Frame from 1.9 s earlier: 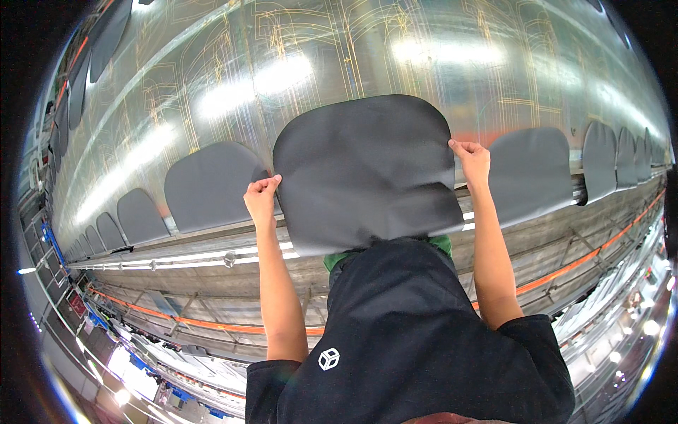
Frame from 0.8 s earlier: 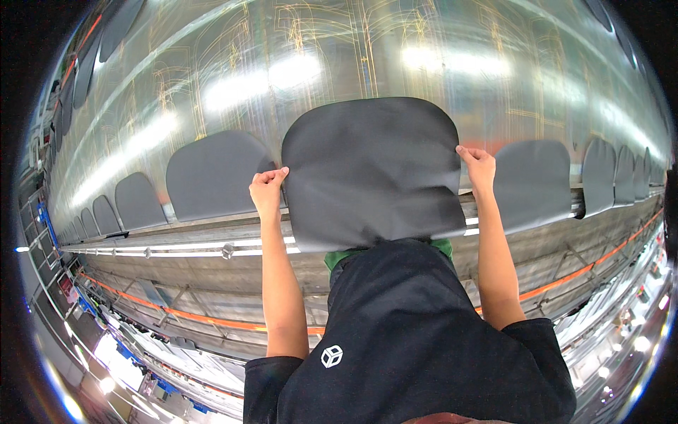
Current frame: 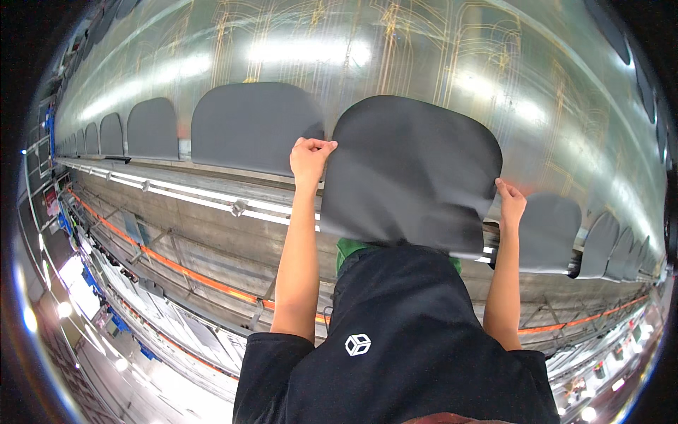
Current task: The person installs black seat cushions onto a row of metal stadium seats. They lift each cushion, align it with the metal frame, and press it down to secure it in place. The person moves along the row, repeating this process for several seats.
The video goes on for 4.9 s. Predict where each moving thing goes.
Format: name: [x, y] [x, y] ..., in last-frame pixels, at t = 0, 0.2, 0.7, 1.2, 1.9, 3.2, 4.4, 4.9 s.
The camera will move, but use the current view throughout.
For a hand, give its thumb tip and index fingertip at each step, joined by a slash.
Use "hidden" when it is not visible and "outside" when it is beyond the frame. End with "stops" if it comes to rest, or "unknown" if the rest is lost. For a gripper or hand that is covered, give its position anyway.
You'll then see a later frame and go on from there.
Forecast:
left hand: [334, 144]/[325, 145] [335, 143]/[324, 144] [323, 143]/[314, 146] [316, 143]/[309, 147] [326, 145]/[318, 147] [422, 149]/[426, 113] [438, 186]/[450, 150] [402, 121]/[388, 88]
right hand: [498, 179]/[498, 183] [497, 179]/[498, 183] [489, 180]/[490, 185] [489, 180]/[489, 186] [492, 182]/[493, 188] [426, 152]/[435, 114] [436, 252]/[455, 243] [446, 233]/[456, 220]

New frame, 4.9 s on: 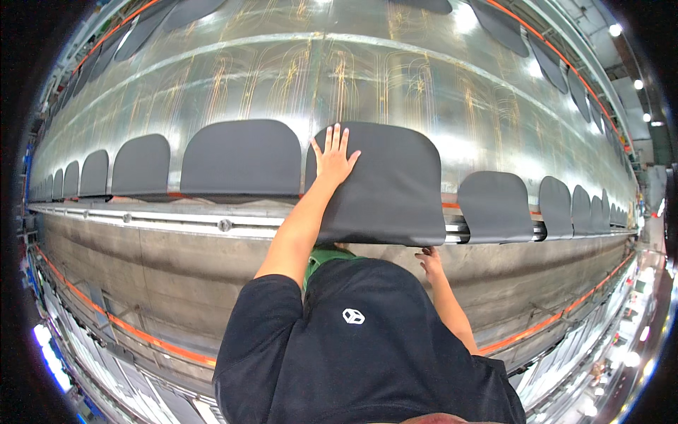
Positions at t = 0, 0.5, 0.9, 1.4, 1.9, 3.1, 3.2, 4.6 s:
dark gray rounded cushion sheet: [376, 183] [370, 197] [375, 218] [380, 247] [376, 193] [375, 171] stops
left hand: [357, 152]/[344, 128] [282, 209]/[275, 209] [314, 263]/[315, 265] [274, 289]/[276, 272] [295, 201]/[284, 194] [360, 196]/[358, 185] [360, 199]/[358, 190] [379, 220]/[382, 206]
right hand: [416, 252]/[422, 241] [418, 267]/[419, 259] [433, 265]/[432, 255] [453, 276]/[445, 258] [445, 233]/[449, 228] [422, 201]/[425, 187] [421, 203]/[425, 189] [416, 211]/[413, 201]

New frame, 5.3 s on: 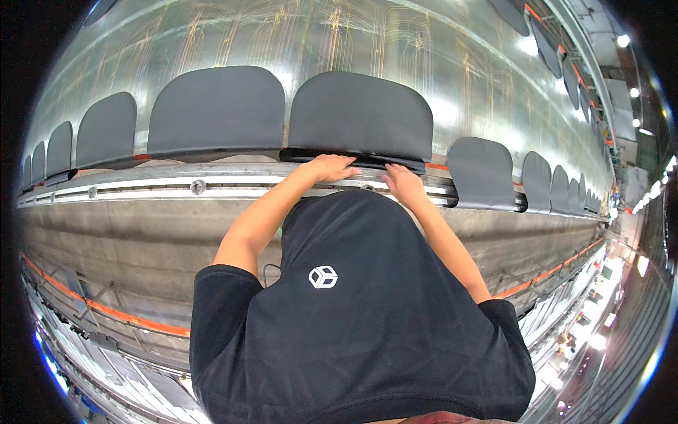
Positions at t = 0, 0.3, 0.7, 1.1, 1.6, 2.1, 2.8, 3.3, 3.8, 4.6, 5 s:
dark gray rounded cushion sheet: [482, 173] [482, 173] [482, 173] [482, 173] [482, 173] [482, 173] [482, 173] [482, 173] [481, 176] [588, 157] [582, 179]
left hand: [358, 172]/[352, 157] [365, 182]/[367, 162] [385, 179]/[382, 163] [382, 188]/[382, 173] [387, 193]/[388, 176] [407, 187]/[404, 168] [423, 169]/[410, 152] [410, 170]/[403, 158] [423, 174]/[412, 175] unknown
right hand: [384, 176]/[389, 165] [393, 178]/[398, 163] [395, 172]/[397, 163] [399, 180]/[405, 170] [408, 189]/[407, 188] [404, 264]/[401, 263] [424, 248]/[421, 247] [496, 200]/[503, 197] [501, 189]/[503, 188] [616, 178]/[615, 163] [580, 169]/[579, 162]

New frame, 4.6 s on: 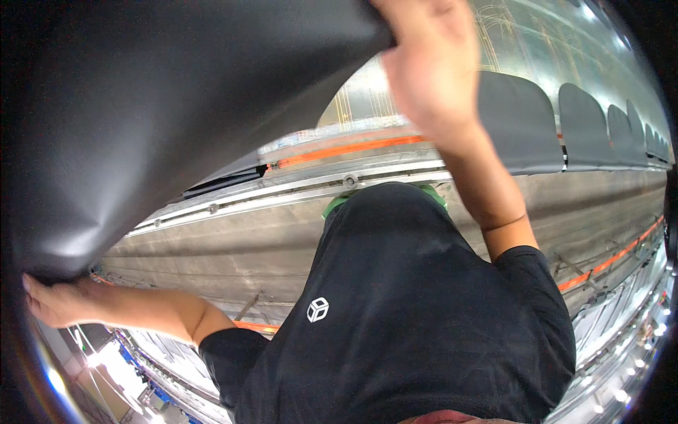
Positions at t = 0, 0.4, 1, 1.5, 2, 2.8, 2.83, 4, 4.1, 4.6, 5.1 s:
dark gray rounded cushion sheet: [169, 95] [224, 111] [418, 67] [503, 185] [429, 100] [344, 111] [345, 111] [346, 115] stops
right hand: outside [418, 44]/[407, 32] [566, 118]/[564, 115] [582, 159]/[575, 145] [552, 143]/[545, 133] [424, 113]/[432, 116] [424, 114]/[432, 117] [425, 119]/[432, 124] stops

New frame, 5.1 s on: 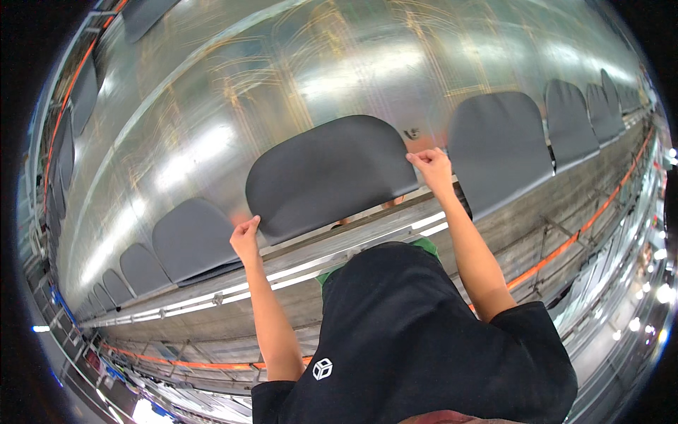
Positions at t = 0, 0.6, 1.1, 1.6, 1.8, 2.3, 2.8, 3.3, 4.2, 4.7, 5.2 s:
left hand: [256, 217]/[254, 222] [255, 218]/[252, 224] [259, 218]/[258, 223] [260, 218]/[258, 225] [260, 217]/[259, 224] [263, 217]/[261, 223] [263, 216]/[261, 221] [254, 216]/[251, 222] [259, 218]/[257, 223] [258, 217]/[257, 222] [257, 212]/[242, 212]

